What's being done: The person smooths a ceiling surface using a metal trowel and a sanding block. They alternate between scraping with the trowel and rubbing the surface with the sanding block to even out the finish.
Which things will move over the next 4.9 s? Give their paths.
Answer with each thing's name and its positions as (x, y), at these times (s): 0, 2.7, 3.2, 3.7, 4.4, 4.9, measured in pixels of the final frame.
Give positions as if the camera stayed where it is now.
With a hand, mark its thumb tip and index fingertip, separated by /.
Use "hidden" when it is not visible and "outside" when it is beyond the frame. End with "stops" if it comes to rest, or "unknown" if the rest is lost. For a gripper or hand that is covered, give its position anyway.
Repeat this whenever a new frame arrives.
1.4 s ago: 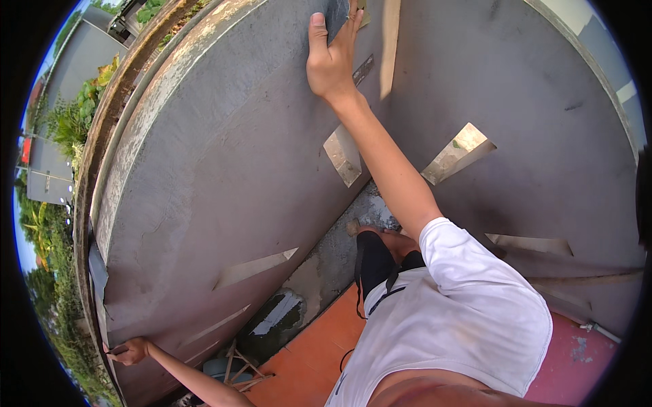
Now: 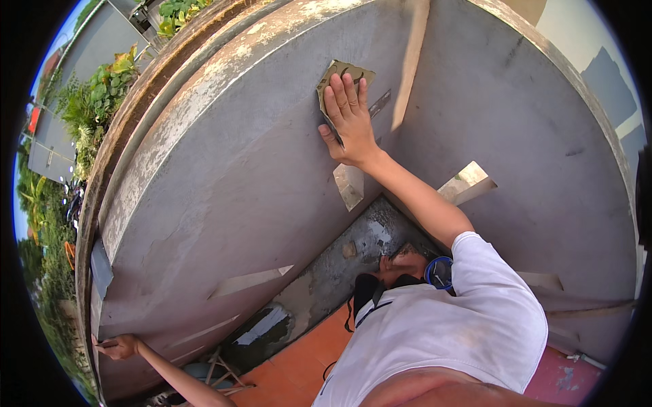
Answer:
metal scraper with pale handle: (106, 344) hidden hidden (103, 337) (109, 325) (110, 330)
gray sandpaper sheet with tan back: (343, 86) (388, 21) (308, 62) (266, 105) (190, 220) (152, 261)
right hand: (319, 115)/(333, 71) (346, 34)/(347, 18) (262, 92)/(275, 58) (227, 139)/(256, 64) (198, 244)/(184, 224) (168, 285)/(148, 269)

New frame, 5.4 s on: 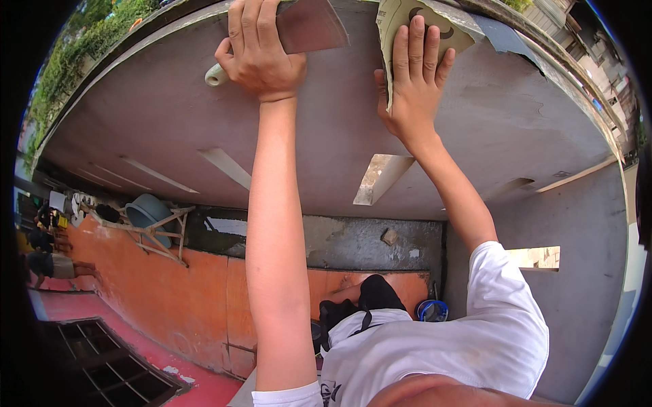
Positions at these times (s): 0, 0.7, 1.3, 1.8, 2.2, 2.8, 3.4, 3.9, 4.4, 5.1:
metal scraper with pale handle: (295, 31) (304, 34) (311, 33) (300, 29) (297, 30) (284, 34) (280, 31) (290, 40) (223, 77) (302, 28)
gray sandpaper sheet with tan back: (423, 36) (444, 83) (423, 64) (425, 110) (479, 118) (560, 148) (523, 124) (423, 112) (413, 101) (418, 50)
left hand: (286, 21)/outside (308, 19)/outside (296, 22)/outside (290, 19)/outside (300, 13)/outside (291, 17)/outside (290, 16)/outside (276, 14)/outside (270, 21)/outside (277, 25)/outside
right hand: (376, 70)/(399, 28) (414, 124)/(422, 84) (410, 87)/(388, 46) (411, 128)/(402, 93) (454, 133)/(484, 97) (537, 151)/(567, 141) (492, 130)/(523, 105) (401, 137)/(399, 95) (397, 122)/(386, 76) (393, 85)/(389, 17)

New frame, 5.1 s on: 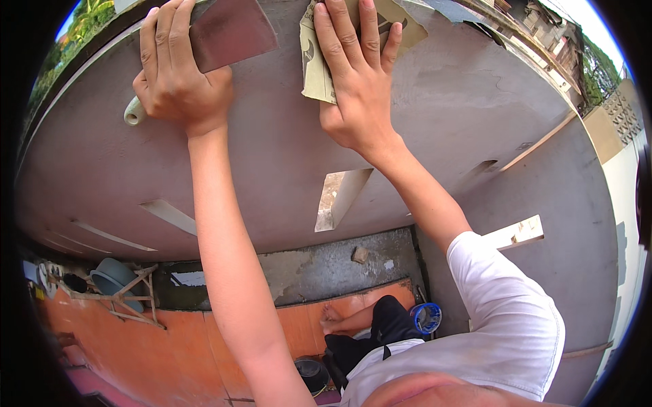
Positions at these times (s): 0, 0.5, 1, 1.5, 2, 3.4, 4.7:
metal scraper with pale handle: (219, 41) (208, 47) (197, 51) (191, 52) (139, 55) (358, 334) (396, 286)
gray sandpaper sheet with tan back: (354, 43) (496, 71) (474, 70) (470, 80) (459, 254) (365, 283) (488, 264)
narrow torn sandpaper strip: (456, 13) (456, 13) (456, 13) (456, 13) (456, 13) (381, 255) (467, 249)
left hand: (192, 44)/outside (212, 24)/(189, 2) (208, 28)/(182, 5) (203, 29)/(181, 6) (153, 34)/(131, 38) (358, 337)/(355, 327) (402, 280)/(401, 288)
right hand: (332, 91)/(317, 10) (447, 86)/(497, 51) (442, 94)/(480, 49) (444, 108)/(470, 60) (456, 267)/(455, 252) (373, 273)/(372, 275) (496, 252)/(502, 253)

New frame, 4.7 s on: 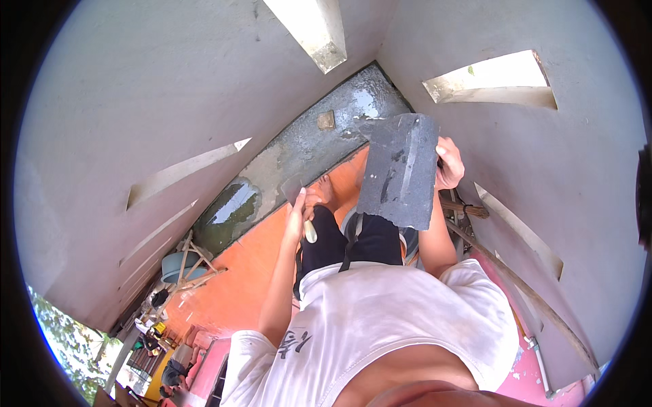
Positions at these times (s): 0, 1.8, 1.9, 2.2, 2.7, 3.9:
metal scraper with pale handle: (297, 200) (295, 236) (297, 248) (307, 261) (216, 246) (259, 272)
gray sandpaper sheet with tan back: (399, 175) (396, 48) (368, 72) (368, 186) (79, 321) (61, 279)
narrow torn sandpaper strip: (379, 128) outside (324, 21) (310, 184) hidden hidden
left hand: (300, 192)/(312, 195) (300, 243)/(305, 240) (299, 246)/(304, 243) (308, 256)/(312, 254) (221, 249)/(223, 244) (258, 271)/(263, 267)
right hand: (424, 143)/(438, 147) outside (362, 33)/(369, 37) (352, 154)/(357, 152) unknown

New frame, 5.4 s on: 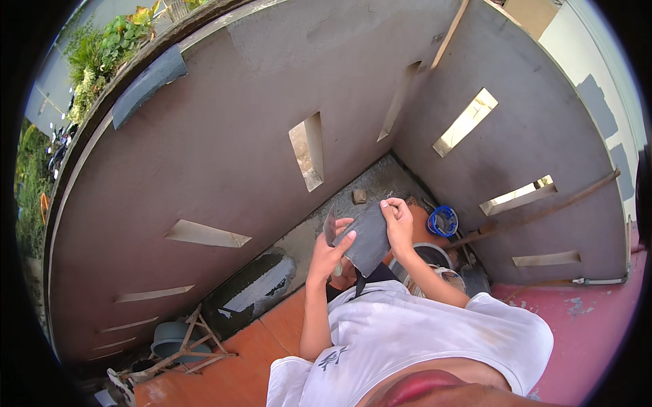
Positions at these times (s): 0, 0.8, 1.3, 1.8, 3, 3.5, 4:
metal scraper with pale handle: (331, 232) (204, 219) (172, 193) (176, 197) (171, 199) (163, 197) (157, 203)
gray sandpaper sheet with tan back: (367, 239) (345, 158) (319, 60) (253, 46) (356, 43) (344, 49) (357, 35)
left hand: (353, 231)/(349, 222) (207, 202)/(216, 193) (168, 183)/(160, 193) (170, 197)/(167, 193) (161, 196)/(161, 196) (157, 191)/(159, 195) (153, 197)/(155, 202)
right hand: (382, 201)/(381, 201) (340, 160)/(336, 158) (304, 67)/(314, 64) (226, 59)/(235, 50) (357, 29)/(354, 39) (350, 34)/(345, 50) (364, 22)/(358, 33)

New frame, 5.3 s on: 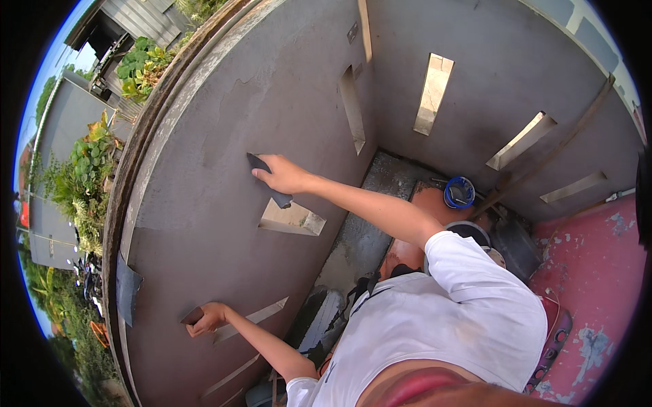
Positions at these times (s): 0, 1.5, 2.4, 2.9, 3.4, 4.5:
metal scraper with pale handle: (194, 317) (206, 286) (213, 294) (213, 295) (215, 294) (226, 293)
gray sandpaper sheet with tan back: (269, 179) (452, 149) (272, 77) (307, 35) (331, 19) (318, 9)
left hand: (188, 312)/(190, 321) (211, 280)/(210, 281) (214, 288)/(214, 291) (212, 284)/(212, 286) (211, 279)/(210, 279) (217, 285)/(216, 285)
right hand: (253, 161)/(257, 161) (455, 137)/(452, 148) (270, 66)/(283, 86) (304, 22)/(313, 39) (335, 2)/(335, 16) (306, 4)/(309, 11)

